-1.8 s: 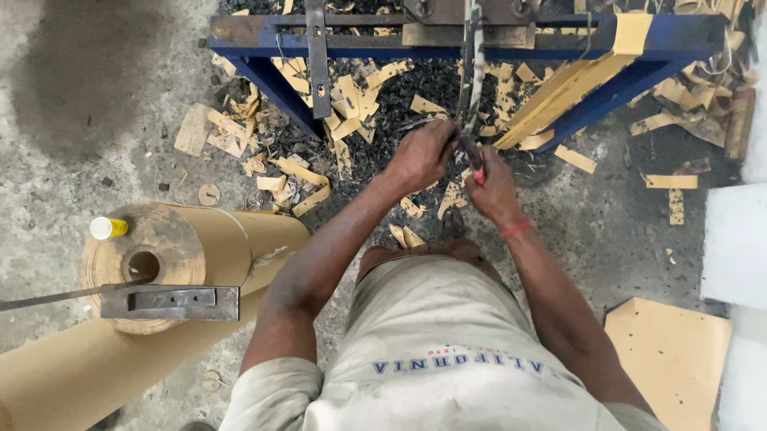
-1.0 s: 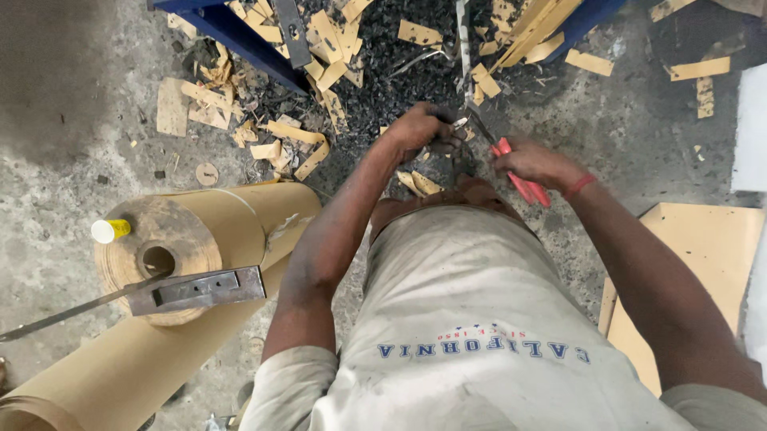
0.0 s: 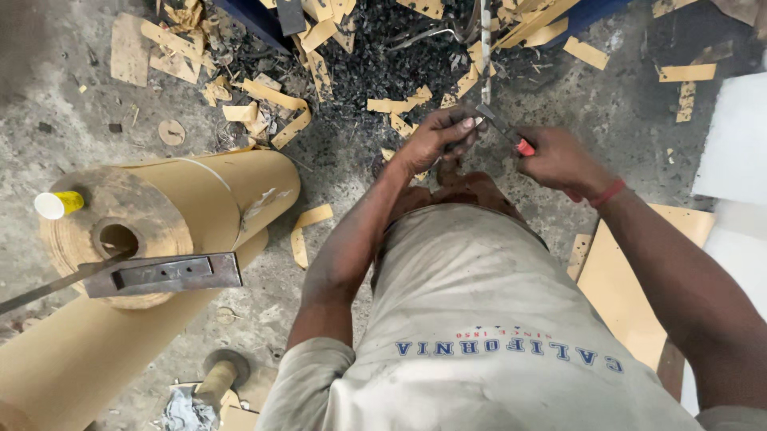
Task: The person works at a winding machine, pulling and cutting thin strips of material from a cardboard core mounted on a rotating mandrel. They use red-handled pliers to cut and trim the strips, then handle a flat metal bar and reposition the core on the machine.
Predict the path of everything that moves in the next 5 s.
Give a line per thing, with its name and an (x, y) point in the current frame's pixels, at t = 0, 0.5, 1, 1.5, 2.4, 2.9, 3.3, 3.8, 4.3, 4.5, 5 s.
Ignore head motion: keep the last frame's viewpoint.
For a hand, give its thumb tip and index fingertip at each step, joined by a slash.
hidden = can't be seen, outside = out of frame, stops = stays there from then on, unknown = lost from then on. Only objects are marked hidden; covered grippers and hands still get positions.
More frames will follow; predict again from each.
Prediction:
red-handled pliers: (523, 146) (522, 142) (533, 125) (516, 127) (515, 93) (494, 106) (497, 103) (502, 122) (492, 113) (524, 111) (532, 165)
thin silver metal strip: (485, 60) (494, 57) (485, 50) (473, 49) (464, 35) (449, 32) (451, 32) (458, 58) (438, 15) outside (360, 37)
left hand: (472, 119)/(481, 125) (459, 140)/(459, 143) (475, 112)/(477, 106) (471, 109)/(466, 123) (460, 110)/(457, 100) (447, 114)/(443, 123) (450, 117)/(450, 136) (458, 130)/(456, 138) (442, 125)/(440, 131) (389, 115)/(389, 123) (436, 54)/(437, 35)
right hand: (525, 163)/(524, 154) (516, 159)/(520, 145) (534, 147)/(526, 139) (517, 144)/(520, 142) (519, 109)/(506, 95) (509, 120)/(493, 104) (526, 120)/(517, 112) (522, 141)/(509, 129) (524, 124)/(508, 107) (538, 129)/(525, 125) (524, 178)/(516, 171)

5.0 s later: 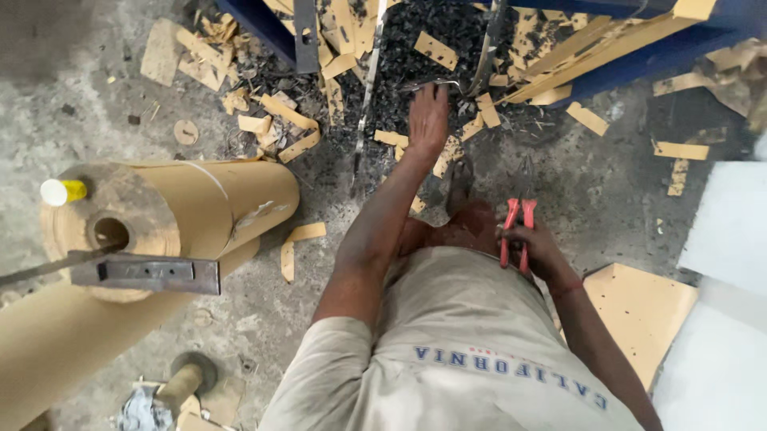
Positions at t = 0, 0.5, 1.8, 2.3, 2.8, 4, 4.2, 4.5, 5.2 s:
red-handled pliers: (520, 220) (522, 229) (501, 202) (495, 209) (507, 190) (514, 190) (503, 196) (497, 199) (479, 199)
thin silver metal strip: (493, 42) (493, 42) (471, 112) (466, 141) (461, 131) (462, 127) (461, 129) (465, 132) (460, 121)
left hand: (441, 107)/(445, 91) (450, 100)/(464, 83) (463, 169)/(455, 164) (455, 168)/(461, 182) (450, 179)/(457, 187) (432, 151)/(454, 148) (435, 154)/(459, 157) (457, 137)/(465, 140) (461, 137)/(468, 149)
right hand: (511, 232)/(505, 224) (508, 246)/(506, 244) (499, 231)/(505, 225) (491, 235)/(496, 225) (515, 221)/(515, 213) (534, 212)/(513, 178) (519, 217)/(506, 191) (508, 220)/(504, 202) (490, 211)/(481, 177)

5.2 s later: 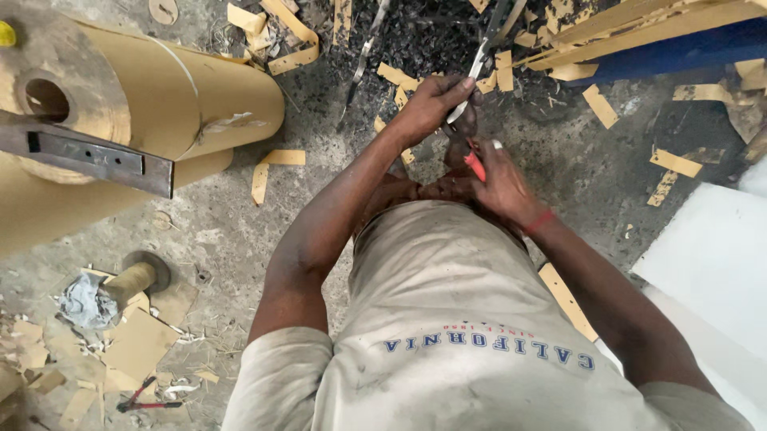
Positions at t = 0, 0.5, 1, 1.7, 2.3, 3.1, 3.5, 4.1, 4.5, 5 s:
red-handled pliers: (473, 160) (506, 142) (508, 128) (510, 131) (514, 114) (450, 165) (475, 169) (449, 183) (437, 198) (505, 180)
thin silver metal strip: (479, 62) (478, 62) (483, 59) (478, 69) (481, 57) (471, 85) (494, 90) (485, 91) (479, 105) (482, 73)
left hand: (474, 86)/(477, 103) (453, 110)/(453, 112) (471, 94)/(455, 110) (433, 106)/(451, 108) (453, 108)/(459, 99) (448, 124)/(449, 121) (469, 131)/(467, 117) (472, 118)/(472, 112) (465, 123)/(467, 137) (458, 115)/(463, 119)
right hand: (481, 176)/(482, 138) (512, 169)/(506, 133) (518, 152)/(520, 147) (514, 157)/(517, 145) (524, 141)/(519, 122) (457, 186)/(452, 160) (477, 201)/(486, 199) (464, 214)/(457, 194) (440, 212)/(437, 192) (506, 200)/(501, 184)

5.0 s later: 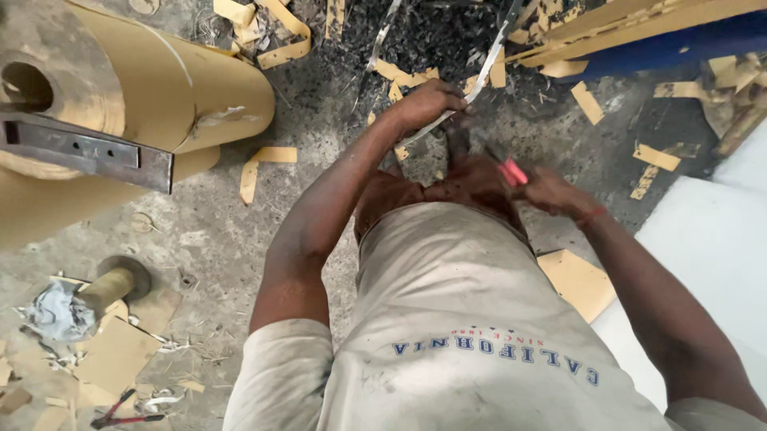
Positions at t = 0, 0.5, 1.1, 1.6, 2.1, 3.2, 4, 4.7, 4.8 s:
red-handled pliers: (509, 170) (508, 98) (502, 102) (505, 115) (499, 117) (501, 120) (523, 174) (510, 137) (513, 115)
thin silver metal strip: (489, 62) (484, 29) (479, 30) (482, 39) (482, 29) (470, 50) outside (384, 8) (384, 8)
left hand: (465, 104)/(468, 109) (461, 96)/(460, 97) (458, 103)/(459, 108) (465, 103)/(459, 119) (460, 103)/(450, 120) (441, 122)/(449, 120) (388, 65)/(378, 40) (493, 62)/(492, 47) (499, 62)/(492, 45)
right hand: (511, 190)/(504, 175) (528, 119)/(515, 100) (515, 121)/(509, 107) (520, 138)/(510, 117) (512, 138)/(511, 127) (519, 145)/(503, 120) (513, 185)/(508, 182) (499, 157)/(520, 116) (502, 145)/(527, 98)

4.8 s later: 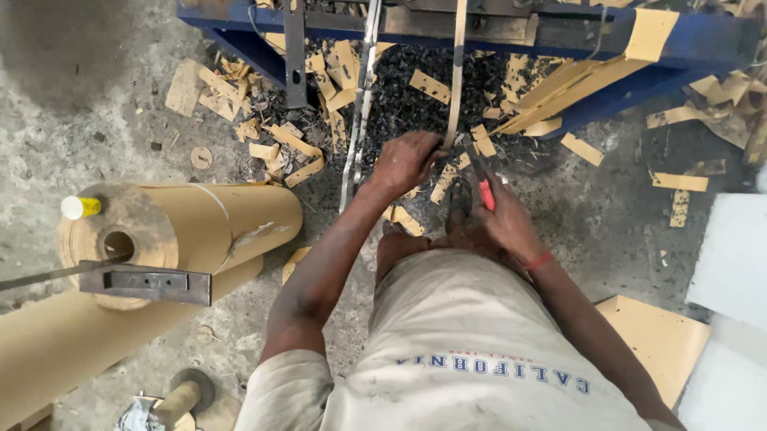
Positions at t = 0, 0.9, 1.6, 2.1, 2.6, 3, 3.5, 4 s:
red-handled pliers: (483, 186) (489, 215) (480, 209) (485, 209) (495, 219) (489, 249) (482, 232) (465, 240)
tan paper-covered strip: (457, 77) (438, 130) (436, 150) (443, 150) (442, 160) (444, 175) (448, 170) (443, 156)
left hand: (447, 154)/(439, 143) (441, 176)/(442, 171) (427, 185)/(439, 185) (425, 196)/(427, 202) (422, 201)/(430, 218) (425, 211)/(433, 211) (431, 207)/(439, 208) (459, 161)/(460, 175)
right hand: (482, 211)/(490, 170) (490, 244)/(497, 240) (485, 235)/(486, 220) (490, 235)/(493, 223) (502, 245)/(504, 235) (492, 271)/(490, 236) (485, 259)/(483, 226) (464, 261)/(458, 245)

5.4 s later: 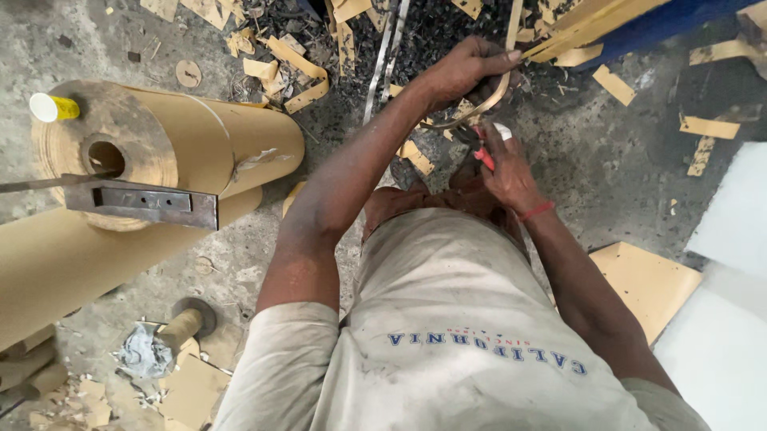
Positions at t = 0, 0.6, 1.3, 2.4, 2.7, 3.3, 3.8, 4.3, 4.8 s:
red-handled pliers: (482, 152) (499, 150) (491, 174) (509, 171) (507, 162) (559, 124) (546, 102) (556, 97) (559, 93)
tan paper-covered strip: (507, 69) (514, 66) (524, 79) (544, 53) (541, 31) (505, 33) (506, 24) (518, 19) (515, 44)
left hand: (517, 57)/(511, 84) (501, 109)/(500, 98) (512, 106)/(516, 101) (512, 120)/(525, 100) (501, 121)/(512, 100) (494, 105)/(484, 104) (495, 95)/(490, 104) (508, 89)/(496, 102) (471, 121)/(474, 109)
right hand: (484, 160)/(485, 118) (500, 169)/(498, 139) (508, 191)/(502, 161) (516, 184)/(509, 156) (514, 174)/(500, 153) (572, 149)/(554, 132) (562, 126)/(545, 108) (574, 122)/(577, 117) (575, 121)/(574, 114)

